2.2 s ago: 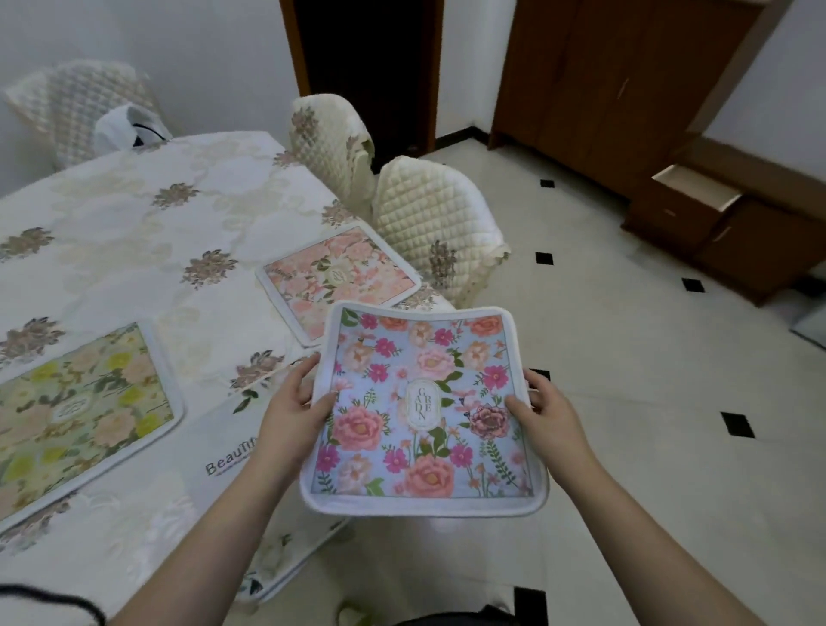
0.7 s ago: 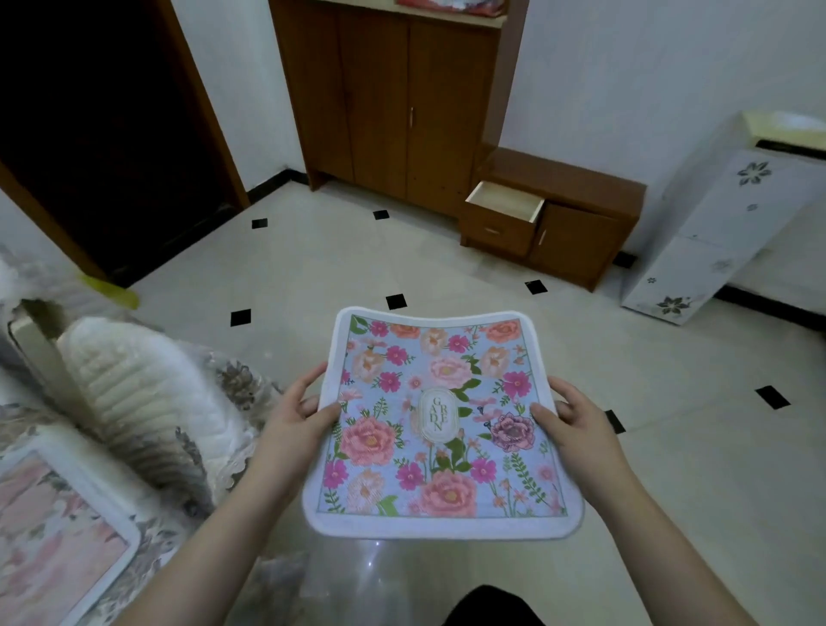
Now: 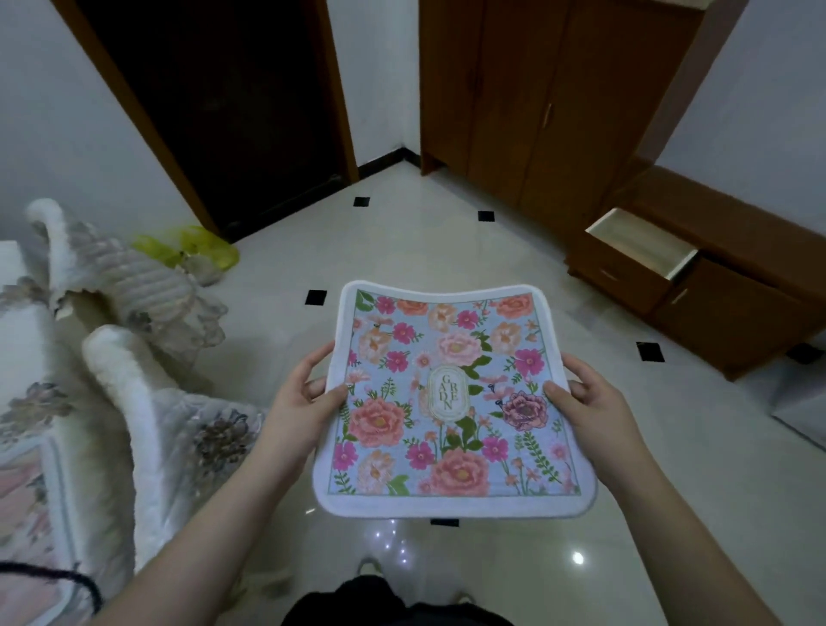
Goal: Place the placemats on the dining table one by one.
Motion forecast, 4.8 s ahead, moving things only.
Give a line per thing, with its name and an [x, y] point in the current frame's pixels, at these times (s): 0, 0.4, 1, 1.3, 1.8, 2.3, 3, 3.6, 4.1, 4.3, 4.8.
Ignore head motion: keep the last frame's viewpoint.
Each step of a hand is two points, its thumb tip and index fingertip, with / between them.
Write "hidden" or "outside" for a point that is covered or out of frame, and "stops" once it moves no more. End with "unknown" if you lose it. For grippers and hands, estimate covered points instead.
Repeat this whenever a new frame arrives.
blue placemat with pink flowers: [448, 392] [336, 301] [288, 221] [285, 179] [218, 163] [147, 149] [98, 105] [17, 124] outside outside outside
left hand: [352, 389]/[339, 346] [251, 311]/[233, 282] [213, 229]/[195, 210] [219, 186]/[198, 172] [155, 177]/[133, 167] [84, 159]/[61, 148] [44, 110]/[20, 106] outside outside outside outside
right hand: [546, 383]/[549, 353] [408, 271]/[406, 252] [342, 192]/[341, 180] [334, 152]/[329, 140] [259, 129]/[254, 122] [186, 118]/[182, 112] [130, 80]/[123, 75] [39, 92]/[32, 90] outside outside outside

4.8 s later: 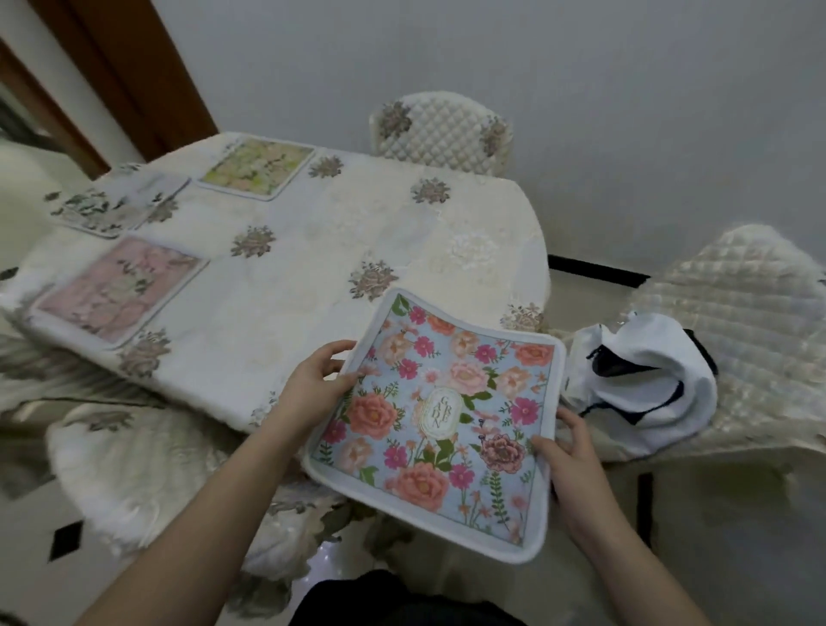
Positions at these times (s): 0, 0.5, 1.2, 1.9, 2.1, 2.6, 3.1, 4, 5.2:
blue placemat with pink flowers: [439, 412] [317, 367] [273, 336] [275, 343] stops
left hand: [364, 363]/[360, 341] [242, 336]/[238, 316] [207, 306]/[205, 291] [215, 316]/[217, 305] [217, 319]/[217, 310] [261, 331]/[251, 319] [305, 364]/[287, 360] [279, 384]/[255, 377] [267, 381]/[237, 383]
right hand: [530, 439]/[542, 411] [392, 379]/[405, 354] [332, 347]/[334, 340] [336, 359]/[337, 358] [337, 357]/[339, 358] [330, 329]/[330, 335] [310, 355]/[303, 342] [340, 306]/[332, 294] [315, 319]/[309, 299]

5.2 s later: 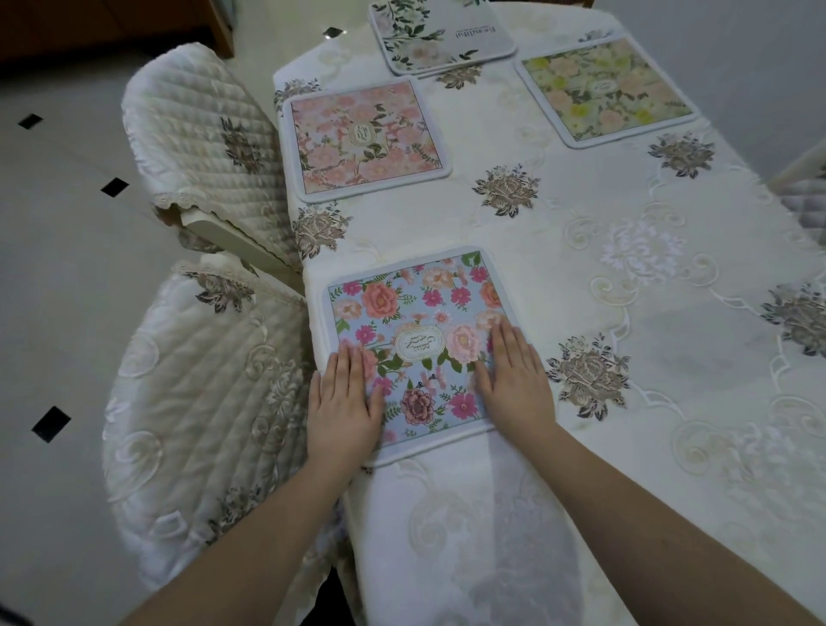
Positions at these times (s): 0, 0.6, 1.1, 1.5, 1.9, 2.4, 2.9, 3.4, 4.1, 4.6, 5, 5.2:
left hand: [375, 383]/[353, 348] [396, 311]/[392, 284] [394, 290]/[386, 263] [385, 297]/[371, 266] [370, 315]/[351, 283] [364, 311]/[349, 283] [393, 345]/[374, 308] [356, 353]/[344, 321] [289, 496]/[283, 409] outside outside outside
right hand: [482, 359]/[499, 324] [403, 319]/[404, 286] [398, 291]/[400, 262] [426, 283]/[440, 251] [461, 288]/[483, 256] [486, 331]/[496, 295] [462, 343]/[471, 308] [511, 360]/[521, 327] [450, 456]/[470, 405] outside/[137, 540] outside outside

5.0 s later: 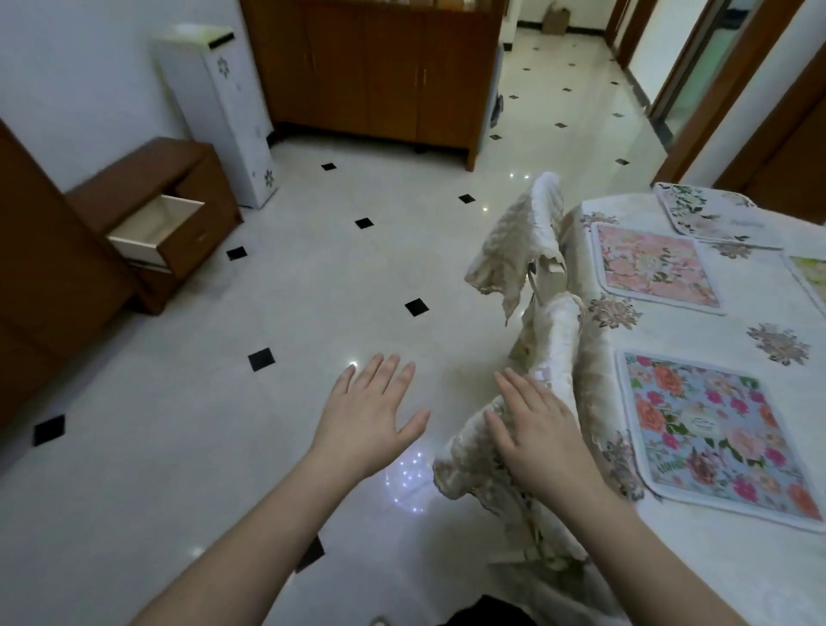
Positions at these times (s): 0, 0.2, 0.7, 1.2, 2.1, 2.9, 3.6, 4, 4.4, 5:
left hand: [424, 407]/[410, 354] [432, 384]/[417, 337] [434, 330]/[422, 302] [333, 261]/[330, 250] [422, 157]/[415, 155] [446, 107]/[449, 107] [535, 93]/[540, 96] [578, 90]/[586, 93] [611, 82]/[623, 88] [673, 98]/[689, 106]
right hand: [491, 412]/[495, 372] [492, 399]/[494, 369] [484, 338]/[487, 320] [400, 255]/[413, 245] [468, 170]/[477, 173] [470, 127]/[480, 133] [549, 110]/[559, 118] [587, 112]/[599, 118] [618, 103]/[631, 109] [671, 121]/[684, 131]

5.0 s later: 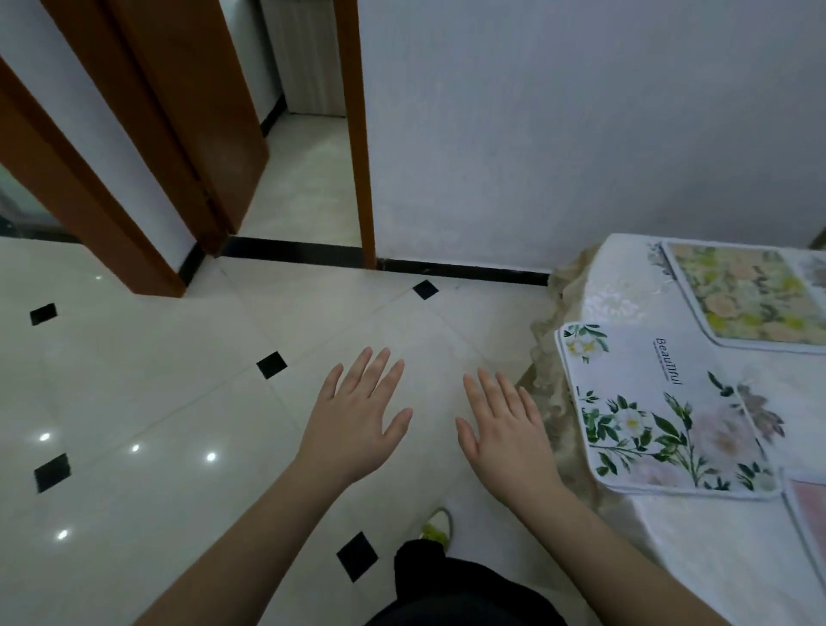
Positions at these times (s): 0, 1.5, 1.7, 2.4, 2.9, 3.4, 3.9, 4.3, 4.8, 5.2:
white floral "Beautiful" placemat: [661, 407] [661, 407] [661, 407] [661, 407] [661, 407] [650, 379] [660, 378] [656, 361] [617, 245] [525, 133]
left hand: [408, 405]/[399, 356] [599, 293]/[620, 288] [625, 317]/[639, 315] [625, 353]/[649, 352] [625, 355]/[635, 357] [623, 359]/[659, 341] [637, 334]/[670, 309] [626, 311]/[657, 297] [577, 216]/[597, 199] [489, 130]/[502, 113]
right hand: [463, 420]/[472, 388] [617, 340]/[641, 354] [648, 363]/[669, 379] [656, 413]/[698, 440] [646, 415]/[695, 440] [647, 415]/[702, 463] [677, 460]/[705, 482] [675, 449]/[726, 465] [661, 320]/[703, 317] [573, 189]/[599, 169]

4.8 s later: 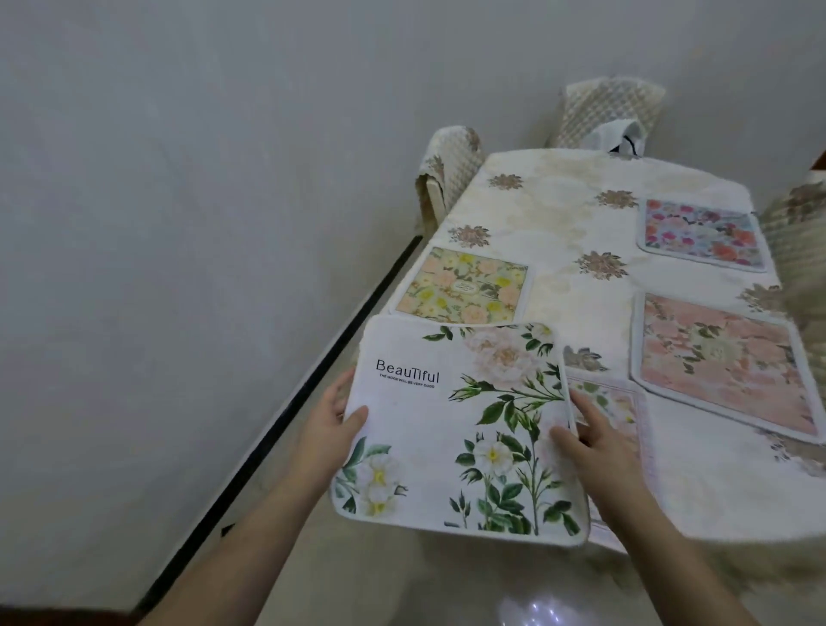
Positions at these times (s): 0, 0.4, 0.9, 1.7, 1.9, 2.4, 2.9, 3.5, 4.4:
white floral "Beautiful" placemat: [462, 422] [236, 422] [142, 416] [249, 297] [248, 279] [257, 236] [324, 202] [370, 162] [443, 135]
left hand: [367, 410]/[358, 374] [141, 440]/[130, 403] [45, 447]/[26, 408] [186, 311]/[178, 284] [191, 291]/[186, 264] [216, 238]/[219, 216] [290, 195]/[295, 177] [338, 159]/[342, 143] [420, 129]/[430, 115]
right hand: [555, 428]/[561, 388] [339, 402]/[336, 361] [241, 387]/[241, 350] [320, 294]/[308, 262] [311, 278]/[304, 251] [308, 239]/[317, 219] [368, 211]/[384, 195] [410, 170]/[425, 154] [475, 147]/[493, 135]

